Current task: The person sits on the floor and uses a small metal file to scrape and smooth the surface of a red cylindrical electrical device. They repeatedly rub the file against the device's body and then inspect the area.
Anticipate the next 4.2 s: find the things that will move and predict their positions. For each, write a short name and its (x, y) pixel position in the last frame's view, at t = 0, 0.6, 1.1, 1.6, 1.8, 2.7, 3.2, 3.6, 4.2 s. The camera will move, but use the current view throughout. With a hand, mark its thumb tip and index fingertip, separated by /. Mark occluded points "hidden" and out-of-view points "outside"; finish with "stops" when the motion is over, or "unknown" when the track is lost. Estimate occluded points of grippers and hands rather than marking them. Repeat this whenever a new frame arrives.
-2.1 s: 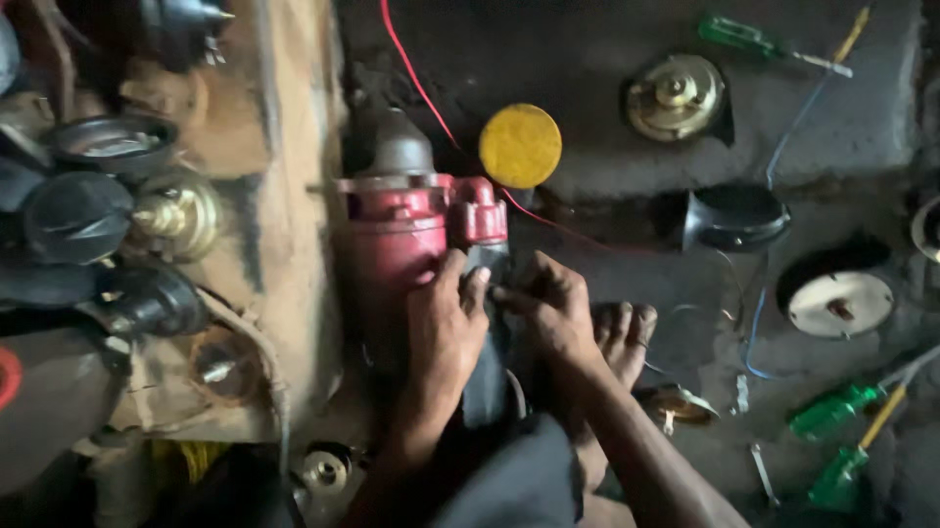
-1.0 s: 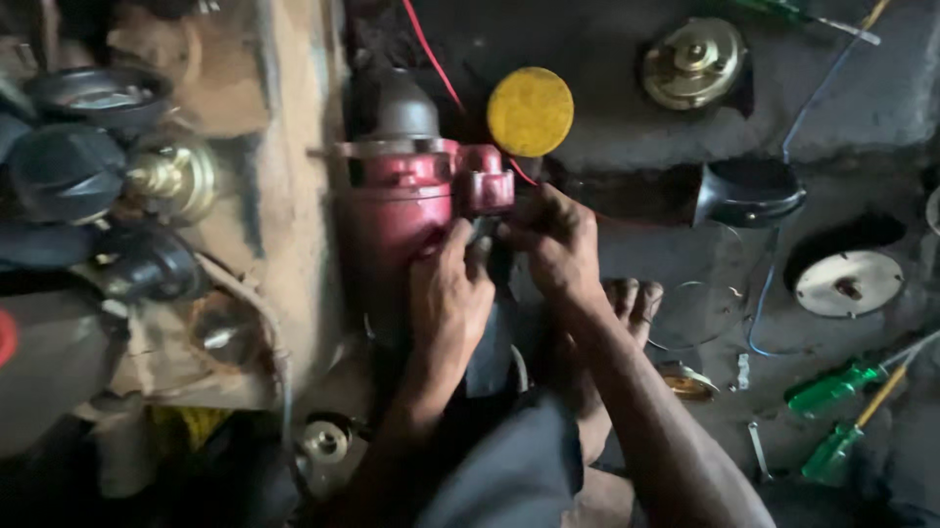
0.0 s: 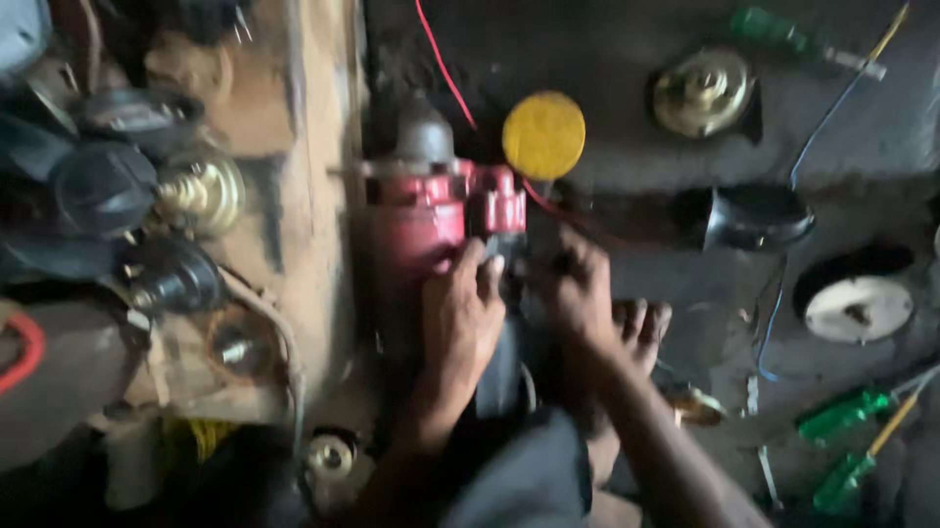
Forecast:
right hand: (522, 265)/(540, 265) (526, 261)/(541, 265) (518, 267)/(537, 272) (512, 269)/(534, 270) (519, 266)/(531, 261) (522, 254)/(541, 257) (519, 262)/(542, 261) (523, 258)/(551, 261) (515, 255)/(531, 247)

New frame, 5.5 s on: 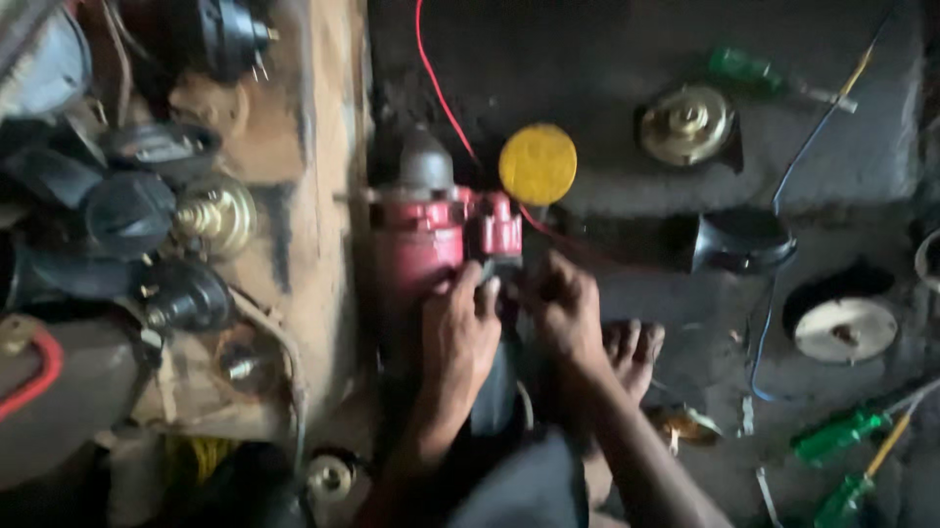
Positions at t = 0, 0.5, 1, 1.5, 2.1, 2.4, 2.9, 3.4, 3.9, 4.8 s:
dark grey sandpaper strip: (502, 352) (501, 350) (501, 351) (501, 350) (501, 351) (500, 350) (501, 351) (500, 350) (477, 343) (473, 347)
small flat metal strip with hole: hidden (513, 286) (511, 296) (519, 298) (515, 304) (518, 302) (520, 304) (551, 294) (561, 301) (528, 273)
left hand: (492, 278)/(481, 266) (491, 282)/(477, 286) (493, 280)/(477, 283) (492, 281)/(475, 286) (492, 282)/(475, 289) (493, 282)/(475, 287) (492, 283)/(475, 285) (497, 286)/(477, 290) (476, 287)/(461, 300) (462, 283)/(446, 292)
right hand: (507, 282)/(533, 289) (519, 295)/(533, 293) (519, 301)/(520, 293) (530, 299)/(525, 295) (529, 297)/(525, 297) (529, 310)/(527, 298) (530, 310)/(531, 303) (568, 298)/(562, 295) (572, 304)/(569, 305) (550, 260)/(548, 265)

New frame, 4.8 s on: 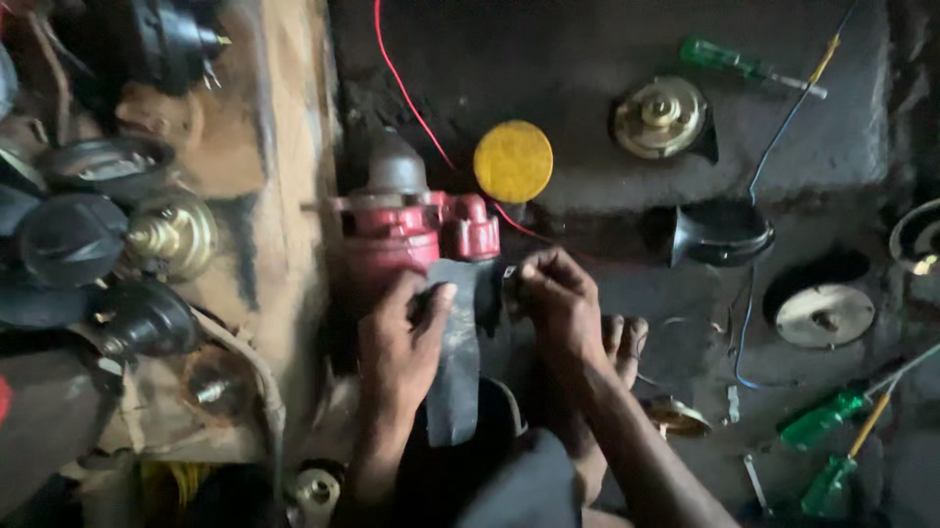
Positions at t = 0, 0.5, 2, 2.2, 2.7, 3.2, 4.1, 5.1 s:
dark grey sandpaper strip: (457, 352) (474, 358) stops
small flat metal strip with hole: (510, 273) (491, 286) hidden hidden hidden hidden hidden hidden
left hand: (443, 287)/(427, 297) (472, 290)/(448, 296) (472, 290)/(454, 285) (475, 284)/(457, 273) (474, 283)/(456, 270) (468, 294)/(454, 275) (474, 285)/(457, 271) (475, 284)/(453, 269)
right hand: (532, 258)/(529, 263) (502, 285)/(509, 297) (504, 287)/(515, 297) (519, 285)/(519, 295) (501, 293)/(509, 281) (507, 291)/(513, 295) (501, 297)/(515, 293) (514, 288)/(523, 289)

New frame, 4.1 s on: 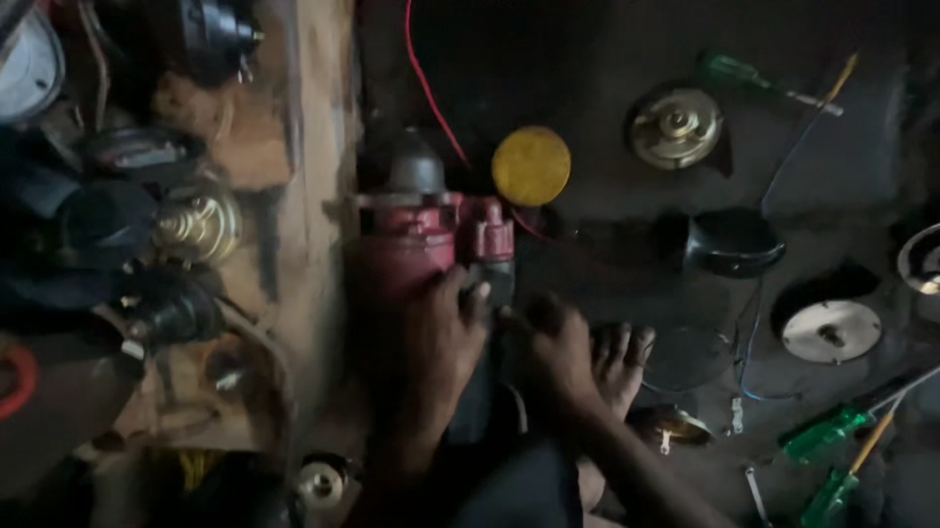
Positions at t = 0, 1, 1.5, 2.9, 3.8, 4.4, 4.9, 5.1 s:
small flat metal strip with hole: hidden hidden hidden hidden (548, 314) (567, 359) (561, 319) (552, 315)
left hand: (484, 286)/(468, 272) (484, 286)/(464, 270) (484, 283)/(465, 265) (488, 284)/(469, 272) (484, 286)/(470, 289) stops
right hand: (509, 300)/(523, 297) (522, 291)/(531, 293) (521, 293)/(526, 281) (515, 289)/(522, 283) (566, 324)/(575, 323) (602, 352)/(591, 345) (576, 317)/(573, 304) (571, 318)/(575, 301)

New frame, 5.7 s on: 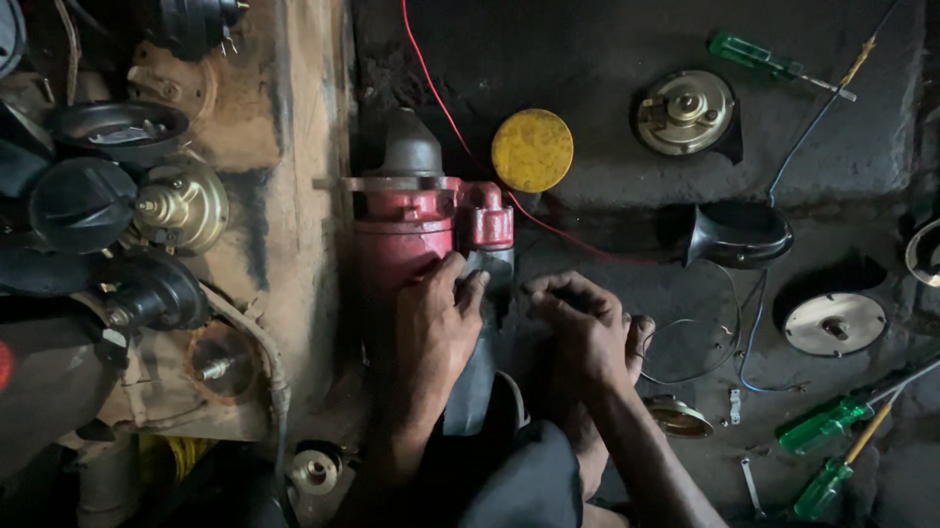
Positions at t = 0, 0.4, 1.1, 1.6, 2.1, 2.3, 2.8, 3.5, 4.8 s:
small flat metal strip with hole: (527, 292) (532, 305) (537, 282) (505, 279) (503, 277) (502, 278) (501, 274) (502, 288) (505, 268)
right hand: (537, 298)/(533, 290) (549, 284)/(540, 278) (529, 295)/(523, 285) (515, 285)/(528, 285) stops

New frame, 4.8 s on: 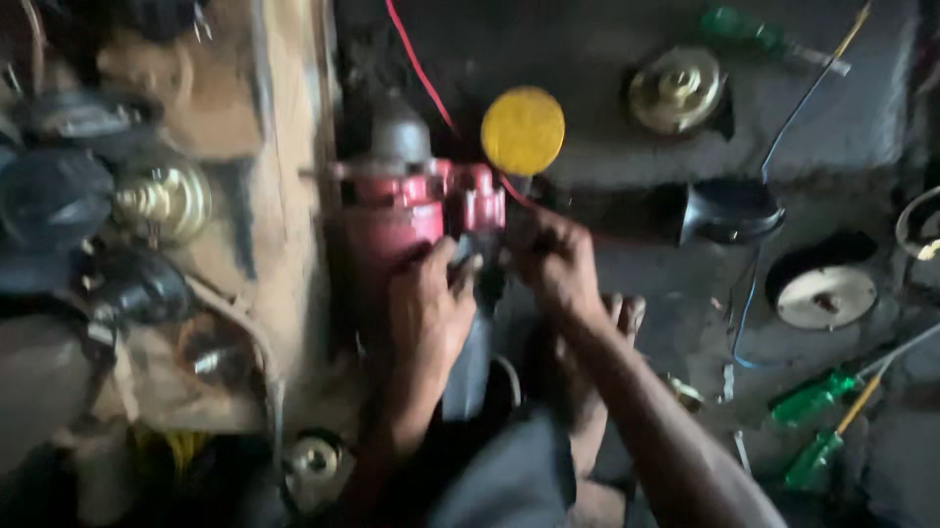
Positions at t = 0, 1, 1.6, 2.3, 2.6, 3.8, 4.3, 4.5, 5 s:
small flat metal strip with hole: (498, 252) hidden (498, 276) hidden hidden (498, 250) (501, 252) (496, 283) hidden

